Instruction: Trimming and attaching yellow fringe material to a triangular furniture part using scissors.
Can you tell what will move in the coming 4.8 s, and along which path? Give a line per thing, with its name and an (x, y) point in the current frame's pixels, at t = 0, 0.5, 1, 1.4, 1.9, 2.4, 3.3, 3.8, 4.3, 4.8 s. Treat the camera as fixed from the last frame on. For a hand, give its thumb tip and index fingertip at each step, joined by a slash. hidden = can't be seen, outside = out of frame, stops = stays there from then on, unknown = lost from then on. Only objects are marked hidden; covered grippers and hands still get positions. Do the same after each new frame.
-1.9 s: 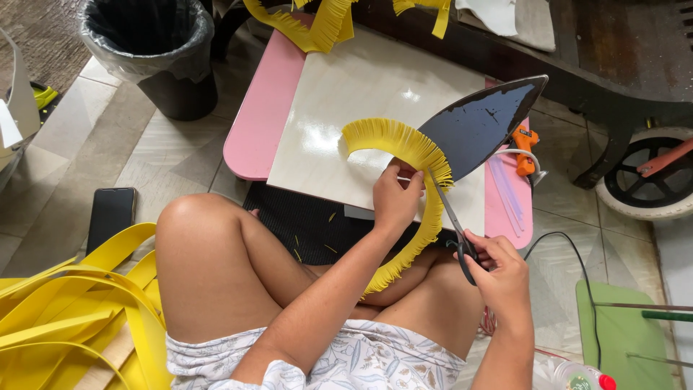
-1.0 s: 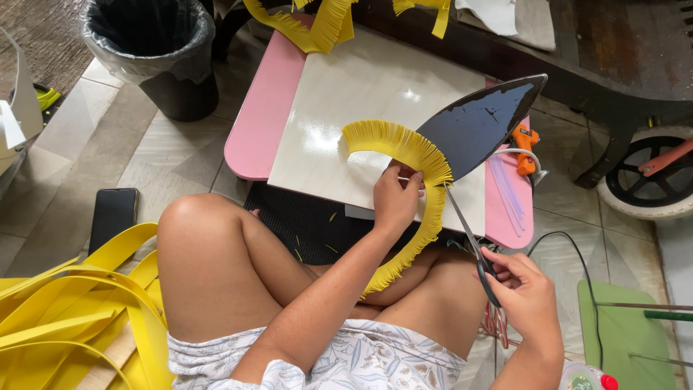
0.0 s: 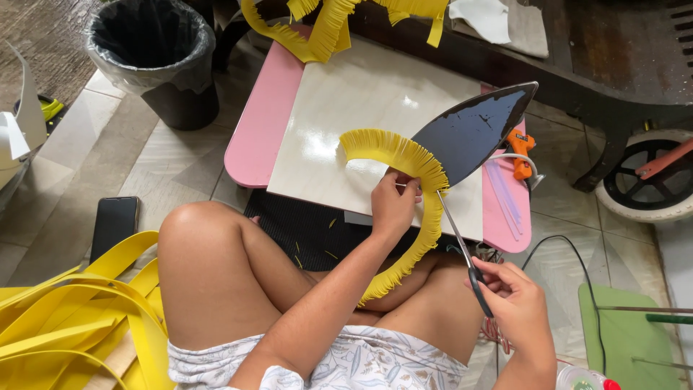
yellow fringed foam strip: (433, 183) (432, 184) (433, 186) (436, 186) (443, 192) (441, 198) (421, 184) stops
black-handled scissors: (468, 258) (463, 252) (456, 239) (451, 216) (458, 221) (457, 216) (439, 198) (437, 196) (440, 195) (443, 197)
left hand: (416, 183)/(413, 178) (414, 183)/(413, 180) (417, 184)/(413, 178) (417, 183)/(416, 180) (403, 145)/(391, 142) (398, 146)/(390, 142) (384, 138)/(381, 138) stops
right hand: (470, 287)/(473, 263) (464, 277)/(469, 253) (461, 270)/(463, 241) (455, 241)/(460, 220) (464, 246)/(469, 227) (466, 246)/(468, 218) (446, 227)/(445, 203) (445, 224)/(444, 200) (447, 225)/(447, 201) (446, 221)/(450, 205)

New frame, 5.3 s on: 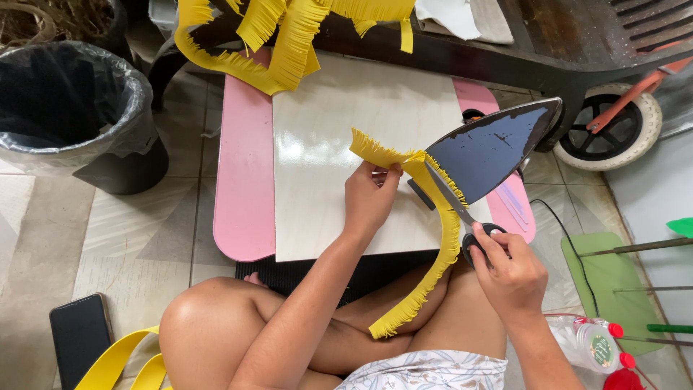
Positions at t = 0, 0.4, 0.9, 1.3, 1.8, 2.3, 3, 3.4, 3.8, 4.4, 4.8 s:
right hand: (475, 242)/(478, 227) (480, 240)/(482, 225) (480, 240)/(482, 225) (480, 240)/(482, 226) (476, 243)/(477, 224) (473, 247)/(475, 227) (465, 254)/(465, 235) (469, 255)/(468, 237) (472, 254)/(472, 235) stops

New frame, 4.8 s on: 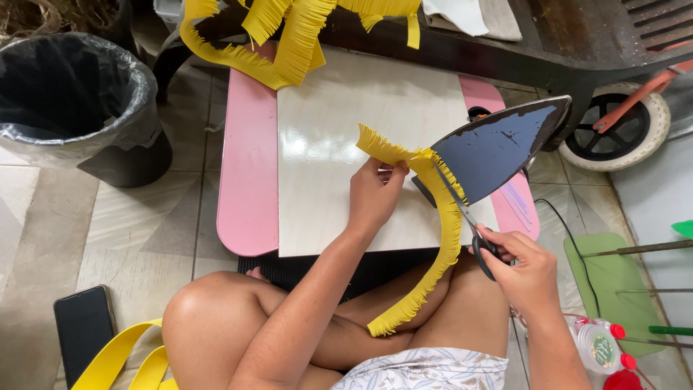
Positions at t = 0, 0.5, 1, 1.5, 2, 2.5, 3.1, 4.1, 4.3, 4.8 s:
black-handled scissors: (472, 223) (470, 220) (469, 223) (468, 224) (462, 229) (458, 235) (461, 236) (471, 235) (464, 233) (457, 232)
left hand: (403, 163)/(396, 165) (403, 164)/(396, 164) (401, 165)/(395, 166) (400, 166)/(394, 167) (400, 167)/(392, 165) (400, 168)/(394, 166) (398, 173)/(395, 171) (392, 179)/(390, 171) (392, 175)/(392, 171) (398, 175)/(383, 161)
right hand: (479, 252)/(479, 230) (477, 249)/(479, 226) (475, 250)/(477, 227) (475, 250)/(476, 227) (471, 256)/(471, 234) (470, 264)/(468, 241) (474, 266)/(472, 242) (482, 266)/(478, 239) (473, 263)/(472, 239) (464, 258)/(464, 235)

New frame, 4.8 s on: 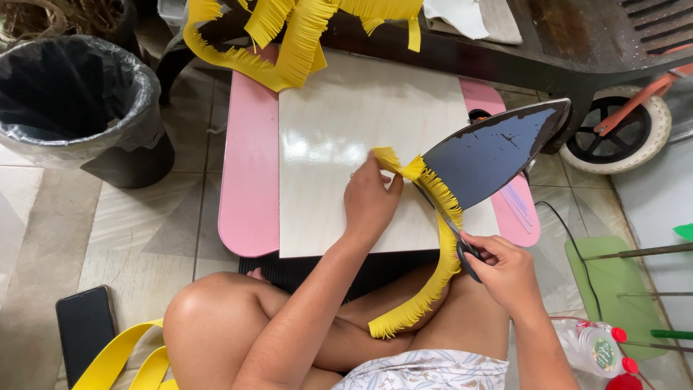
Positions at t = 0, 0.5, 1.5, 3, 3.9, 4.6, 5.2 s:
yellow fringed foam strip: (448, 223) (449, 223) (449, 221) (479, 229) (438, 263) (422, 267) (437, 287)
black-handled scissors: (457, 233) (457, 234) (458, 237) (495, 203) (493, 213) stops
left hand: (398, 177)/(383, 163) (390, 166)/(375, 137) (390, 168)/(383, 152) (444, 253)/(459, 251) (408, 219)/(417, 238) (399, 260)/(415, 269) (406, 255)/(423, 282)
right hand: (465, 259)/(464, 236) (466, 260)/(464, 238) (467, 263)/(465, 241) (494, 218)/(499, 206) (417, 277)/(428, 273) (443, 237)/(413, 261) (464, 226)/(439, 274)

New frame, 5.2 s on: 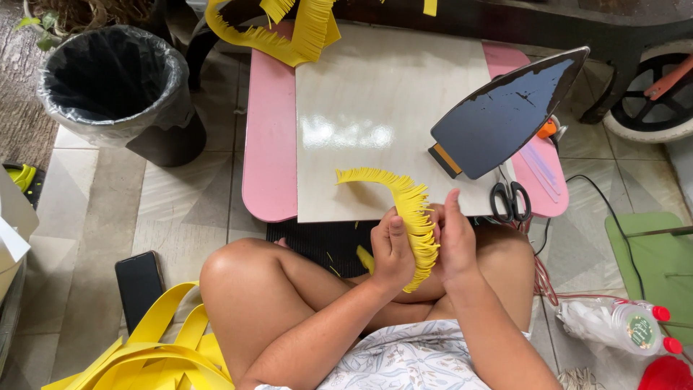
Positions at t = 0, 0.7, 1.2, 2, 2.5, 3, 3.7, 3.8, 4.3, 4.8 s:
yellow fringed foam strip: (420, 241) (419, 243) (417, 252) (415, 259) (413, 264) (407, 266) (385, 237) (383, 233) (376, 233) (362, 215)
left hand: (393, 212)/(414, 241) (397, 211)/(411, 241) (396, 208)/(408, 242) (397, 200)/(410, 237) (379, 197)/(400, 227) (379, 201)/(402, 229) (353, 195)/(375, 216) (353, 194)/(376, 216) (333, 180)/(357, 204) (338, 183)/(368, 197)
right hand: (462, 189)/(438, 238) (440, 213)/(424, 245) (477, 191)/(440, 222) (454, 206)/(433, 247) (479, 203)/(437, 232) (434, 216)/(410, 237) (418, 195)/(380, 213) (415, 191)/(384, 221) (420, 188)/(390, 220) (369, 189)/(383, 220)

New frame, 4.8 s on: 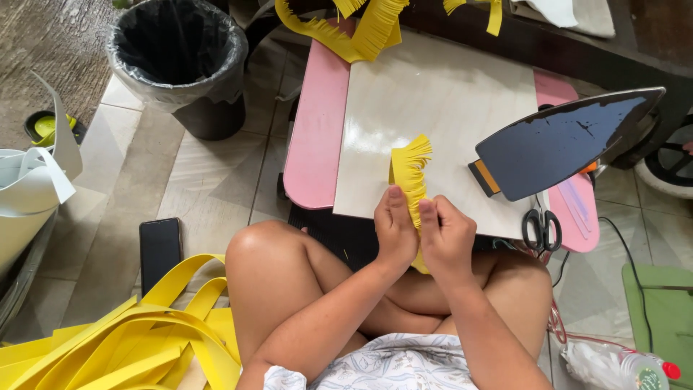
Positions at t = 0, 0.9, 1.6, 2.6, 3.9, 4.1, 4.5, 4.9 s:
yellow fringed foam strip: (417, 222) (458, 238) (494, 241) (544, 255) (527, 231) stops
left hand: (390, 187)/(415, 206) (423, 204)/(434, 213) (476, 220)/(463, 199) (480, 197)/(476, 188) (473, 165)/(466, 164) (478, 164)/(471, 160) (482, 168)/(476, 158) (484, 170)/(472, 174)
right hand: (423, 198)/(428, 231) (452, 251)/(467, 242) (468, 227)/(486, 218) (529, 246)/(534, 238) (518, 227)/(524, 225) (518, 227)/(524, 224) (517, 227)/(523, 222) (516, 224)/(520, 219)

